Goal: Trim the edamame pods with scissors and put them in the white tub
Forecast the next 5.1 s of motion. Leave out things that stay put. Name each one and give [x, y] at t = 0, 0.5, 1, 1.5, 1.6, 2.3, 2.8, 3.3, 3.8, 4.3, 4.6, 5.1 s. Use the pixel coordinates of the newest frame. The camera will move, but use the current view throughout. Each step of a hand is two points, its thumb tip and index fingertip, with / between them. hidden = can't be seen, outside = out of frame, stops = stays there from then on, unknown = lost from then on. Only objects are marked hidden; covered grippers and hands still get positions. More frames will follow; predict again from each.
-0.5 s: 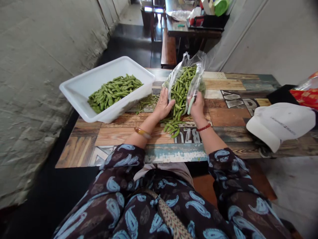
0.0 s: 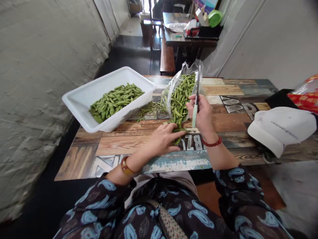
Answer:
scissors with pale green handles: [190, 110] [185, 117] [178, 119] [177, 119] [175, 119] [170, 124] [170, 124] [174, 119] [168, 123] stops
left hand: [181, 148]/[184, 133] [165, 122]/[168, 118] [157, 118]/[159, 116] [160, 119]/[161, 119] [159, 119]/[160, 119] [160, 120]/[160, 118] [162, 121]/[163, 122] [157, 118]/[157, 117] [158, 119]/[157, 118] [161, 121]/[160, 119] stops

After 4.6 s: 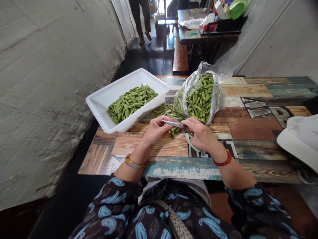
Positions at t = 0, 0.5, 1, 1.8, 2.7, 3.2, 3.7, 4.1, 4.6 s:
scissors with pale green handles: [182, 127] [182, 127] [182, 127] [186, 125] [183, 127] [183, 127] [183, 129] [188, 123] [185, 124]
handful of green edamame pods: [166, 122] [166, 123] [166, 124] [169, 128] [165, 123] [165, 125] [165, 126] [169, 122] [168, 119]
left hand: [176, 125]/[173, 123] [176, 126]/[173, 124] [176, 127]/[174, 125] [174, 132]/[171, 130] [173, 124]/[174, 126] [176, 126]/[176, 128] [176, 127]/[177, 129] [167, 119]/[166, 120] [169, 119]/[165, 120]

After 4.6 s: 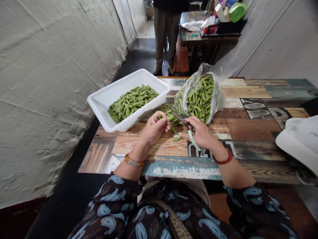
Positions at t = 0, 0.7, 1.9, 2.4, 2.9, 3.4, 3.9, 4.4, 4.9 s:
handful of green edamame pods: [168, 119] [166, 125] [168, 125] [164, 123] [166, 124] [166, 124] [168, 121] [164, 124] [166, 123]
left hand: [169, 119]/[165, 119] [176, 126]/[179, 126] [175, 126]/[174, 127] [174, 122]/[175, 122] [176, 125]/[176, 125] [176, 124]/[171, 126] [170, 120]/[171, 118] [166, 116]/[164, 116] [175, 122]/[174, 123]

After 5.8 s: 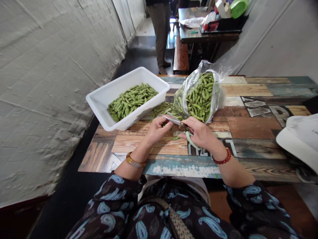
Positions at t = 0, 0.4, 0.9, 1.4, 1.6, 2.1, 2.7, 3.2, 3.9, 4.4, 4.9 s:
scissors with pale green handles: [182, 125] [188, 122] [191, 120] [186, 124] [184, 125] [184, 126] [186, 122] [183, 123] [182, 124] [182, 124] [196, 119]
left hand: [174, 122]/[176, 125] [169, 119]/[171, 119] [180, 136]/[178, 135] [173, 121]/[172, 122] [176, 123]/[176, 123] [177, 125]/[177, 126] [169, 116]/[164, 117] [174, 121]/[174, 121] [174, 121]/[172, 121] [172, 119]/[171, 121] [129, 77]/[132, 85]
right hand: [180, 135]/[180, 126] [182, 129]/[183, 122] [183, 126]/[185, 118] [180, 135]/[181, 125] [180, 137]/[180, 127] [181, 136]/[180, 128] [181, 131]/[182, 122] [180, 134]/[180, 124] [180, 135]/[180, 124] [180, 133]/[180, 125] [186, 124]/[187, 116]

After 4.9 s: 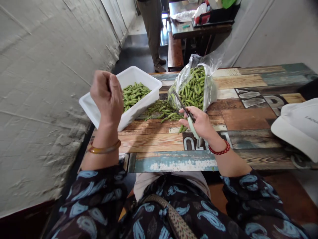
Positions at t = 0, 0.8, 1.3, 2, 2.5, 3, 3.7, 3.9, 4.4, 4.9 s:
scissors with pale green handles: [187, 115] [191, 111] [190, 113] [177, 118] [177, 119] [181, 117] [177, 118] [177, 118] [183, 116] [183, 116]
left hand: [115, 78]/[120, 86] [177, 122]/[175, 122] [167, 115]/[165, 116] [167, 117]/[166, 115] [168, 118]/[168, 116] [161, 110]/[159, 110] [167, 115]/[166, 115] [168, 115]/[167, 116] [163, 115]/[166, 115] [170, 123]/[172, 123]
right hand: [178, 120]/[179, 113] [181, 117]/[183, 109] [181, 118]/[182, 111] [175, 130]/[174, 117] [174, 130]/[174, 119] [174, 126]/[176, 117] [174, 129]/[174, 119] [174, 131]/[174, 119] [176, 123]/[177, 117] [177, 122]/[177, 115]

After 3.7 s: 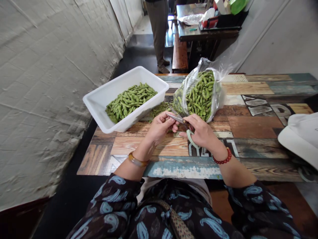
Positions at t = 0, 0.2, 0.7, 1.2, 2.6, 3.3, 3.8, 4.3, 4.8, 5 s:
scissors with pale green handles: [184, 121] [184, 122] [191, 121] [191, 120] [184, 123] [184, 123] [184, 124] [188, 122] stops
left hand: [176, 118]/[174, 119] [177, 119]/[175, 119] [171, 118]/[173, 118] [176, 126]/[178, 127] [178, 121]/[176, 123] [170, 114]/[165, 115] [173, 115]/[168, 118] [174, 121]/[174, 122] [175, 120]/[172, 120] [174, 118]/[171, 115]
right hand: [181, 133]/[181, 122] [180, 135]/[181, 123] [183, 127]/[184, 121] [184, 126]/[184, 119] [181, 134]/[182, 125] [179, 133]/[181, 125] [179, 133]/[181, 127] [181, 130]/[183, 123] stops

